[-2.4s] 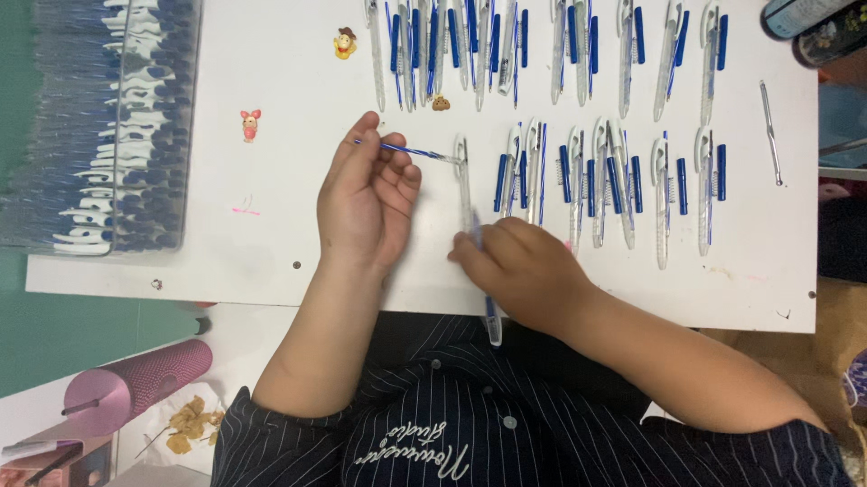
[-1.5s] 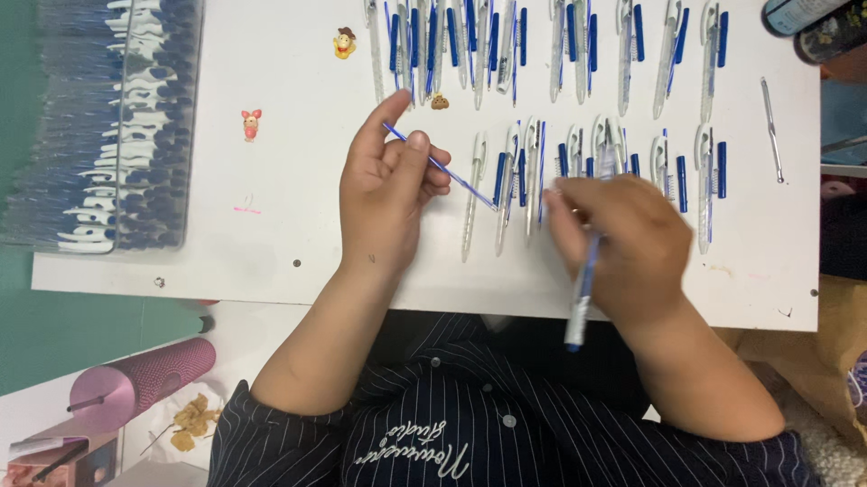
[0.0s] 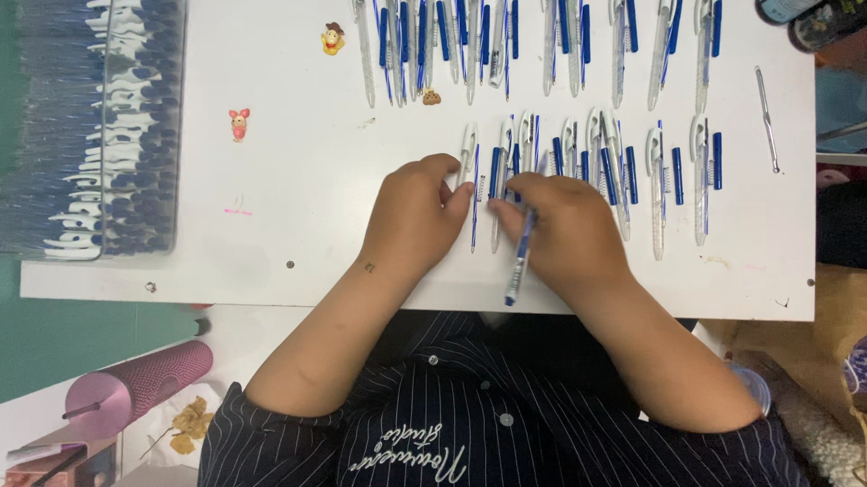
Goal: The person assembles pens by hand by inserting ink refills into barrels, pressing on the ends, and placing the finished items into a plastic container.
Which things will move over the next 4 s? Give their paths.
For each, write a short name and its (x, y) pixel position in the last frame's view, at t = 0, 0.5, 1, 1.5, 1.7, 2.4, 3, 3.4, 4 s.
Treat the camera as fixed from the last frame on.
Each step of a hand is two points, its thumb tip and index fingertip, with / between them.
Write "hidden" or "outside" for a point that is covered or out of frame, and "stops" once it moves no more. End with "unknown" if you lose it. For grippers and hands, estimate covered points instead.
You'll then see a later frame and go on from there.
blue and white click pen: (524, 241) (694, 252) (768, 240) (752, 240) (753, 245) (768, 318) (670, 300) (652, 299) (687, 288)
clear pen barrel with white clip: (465, 179) (491, 192) stops
thin blue ink refill: (475, 198) (498, 195) stops
clear pen barrel with white clip: hidden hidden hidden hidden hidden (483, 149) (540, 217) (538, 217) (552, 251)
blue pen plunger: hidden hidden hidden hidden hidden (512, 99) (590, 151) (578, 148) (617, 193)
left hand: (463, 185)/(451, 168) (383, 160)/(362, 135) (101, 158)/(106, 131) (121, 153)/(121, 133) (118, 151)/(122, 141) (466, 176)/(490, 136) (532, 228)/(551, 191) (532, 231)/(547, 190) (543, 256)/(582, 206)
right hand: (502, 201)/(507, 187) (653, 190)/(665, 176) (750, 186)/(753, 179) (727, 191)/(746, 181) (735, 193)/(742, 190) (716, 247)/(700, 203) (580, 247)/(586, 221) (567, 237)/(571, 217) (642, 198)/(610, 174)

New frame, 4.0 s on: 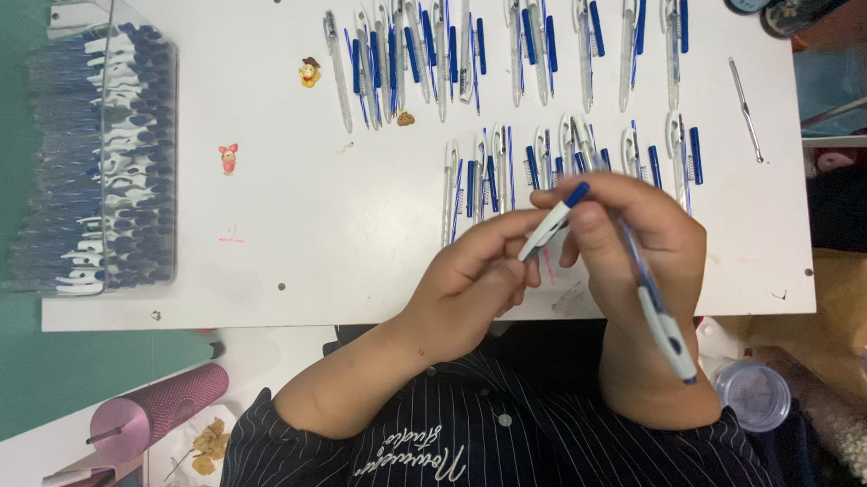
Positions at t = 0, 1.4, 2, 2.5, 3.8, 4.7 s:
blue and white click pen: (646, 287) (619, 311) (610, 310) (667, 301) (601, 220) (554, 228)
clear pen barrel with white clip: (522, 257) (483, 265) (485, 254) (480, 257) (373, 252) (369, 249)
blue pen plunger: (576, 196) (510, 168) (513, 173) (504, 170) (434, 185) (432, 184)
left hand: (513, 262)/(547, 211) (495, 179)/(530, 199) (496, 189)/(529, 201) (488, 191)/(523, 204) (429, 202)/(409, 211) (420, 212)/(415, 212)
right hand: (592, 201)/(568, 178) (534, 267)/(537, 240) (524, 254)/(526, 244) (604, 242)/(572, 213) (565, 158)/(560, 161) (525, 183)/(519, 173)

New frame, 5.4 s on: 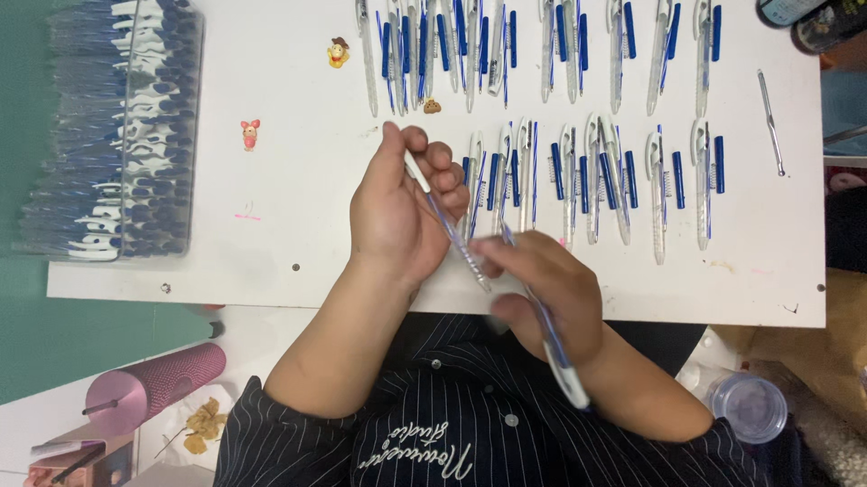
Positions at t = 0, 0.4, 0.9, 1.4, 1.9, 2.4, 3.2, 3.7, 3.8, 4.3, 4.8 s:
blue and white click pen: (545, 322) (565, 330) (620, 348) (664, 379) (501, 339) (466, 310) (519, 292) (499, 252) (496, 252) (452, 241) (652, 228)
clear pen barrel with white clip: (448, 223) (474, 216) (498, 222) (516, 244) (447, 222) (427, 201) (428, 253) (428, 253) (428, 253) (418, 207) (443, 200)
thin blue ink refill: (444, 218) (470, 212) (460, 189) (401, 164) (354, 162) (382, 172) (388, 179) (445, 229) (448, 227) (458, 159) (458, 192)
left hand: (392, 130)/(425, 143) (415, 146)/(451, 162) (408, 134)/(431, 125) (350, 120)/(366, 112) (302, 129)/(319, 118) (325, 130)/(346, 122) (321, 107)/(355, 105) (456, 146)/(440, 122) (454, 148)/(433, 118) (415, 178)/(397, 161) (445, 181)/(443, 164)
right hand: (480, 298)/(482, 237) (508, 279)/(504, 273) (548, 289)/(561, 294) (630, 340)/(622, 329) (462, 288)/(449, 292) (443, 278)/(426, 267) (482, 219)/(489, 225) (487, 199)/(490, 196) (483, 199)/(486, 196) (457, 197)/(466, 198) (603, 172)/(611, 164)

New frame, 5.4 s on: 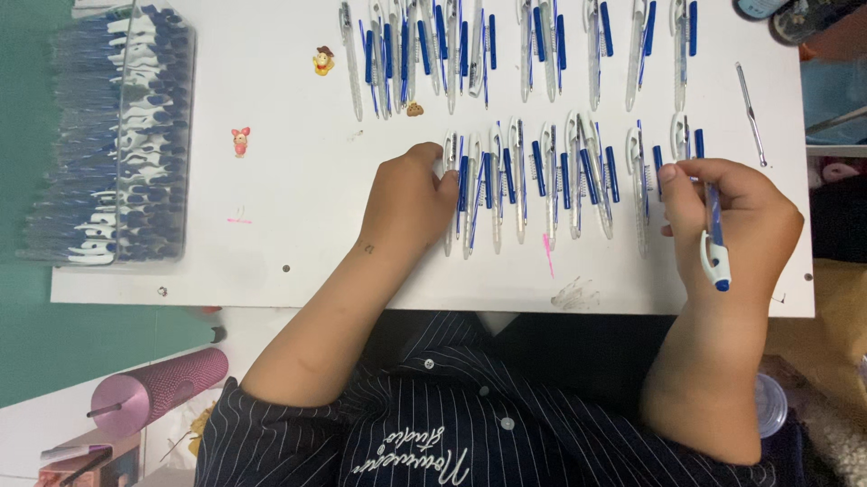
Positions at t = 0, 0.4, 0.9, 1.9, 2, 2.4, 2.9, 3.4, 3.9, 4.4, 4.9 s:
blue and white click pen: (713, 219) (713, 218) (840, 245) (814, 298) (760, 282) (629, 297) (646, 282) (637, 299) (639, 299) (658, 292) (620, 314)
clear pen barrel with white clip: (450, 195) (463, 197) (467, 188) stops
blue and white click pen: hidden hidden hidden (291, 119) (466, 148) (512, 199) (502, 212) (517, 225) (523, 232) (530, 232) (518, 231)
left hand: (447, 175)/(442, 166) (459, 173)/(448, 183) (20, 102)/outside (298, 163)/(293, 105) (440, 198)/(454, 145) (502, 206)/(537, 184) (508, 219)/(521, 189) (507, 235)/(551, 194) (514, 237)/(550, 189) (521, 240)/(547, 187) (509, 235)/(542, 188)
right hand: (670, 170)/(671, 174) (673, 169)/(675, 170) (829, 180)/(814, 180) (847, 237)/(819, 178) (802, 261)/(744, 177) (560, 250)/(574, 222) (576, 237)/(582, 215) (553, 258)/(557, 236) (556, 253)/(559, 234) (576, 232)/(561, 229) (547, 243)/(547, 225)

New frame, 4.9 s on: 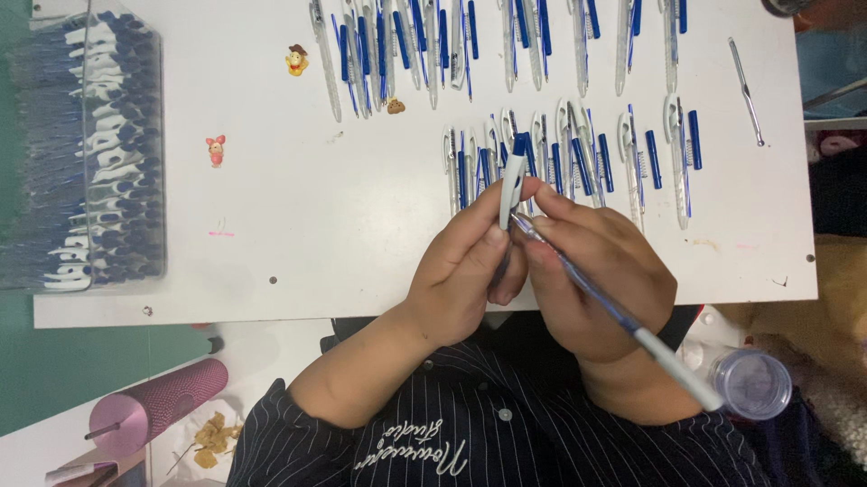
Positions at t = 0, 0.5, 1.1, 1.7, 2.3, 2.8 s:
blue and white click pen: (616, 311) (630, 310) (625, 323) (665, 300) (668, 233) (630, 231)
blue and white click pen: (507, 227) (508, 230) (504, 237) (507, 252) (518, 243) (496, 248)
left hand: (497, 233)/(530, 180) (496, 235)/(537, 187) (495, 243)/(534, 189) (499, 254)/(538, 204) (509, 245)/(560, 227) (489, 234)/(526, 240)
right hand: (537, 239)/(535, 221) (541, 254)/(544, 233) (532, 259)/(539, 242) (590, 261)/(573, 229) (586, 166)/(569, 175) (554, 168)/(540, 180)

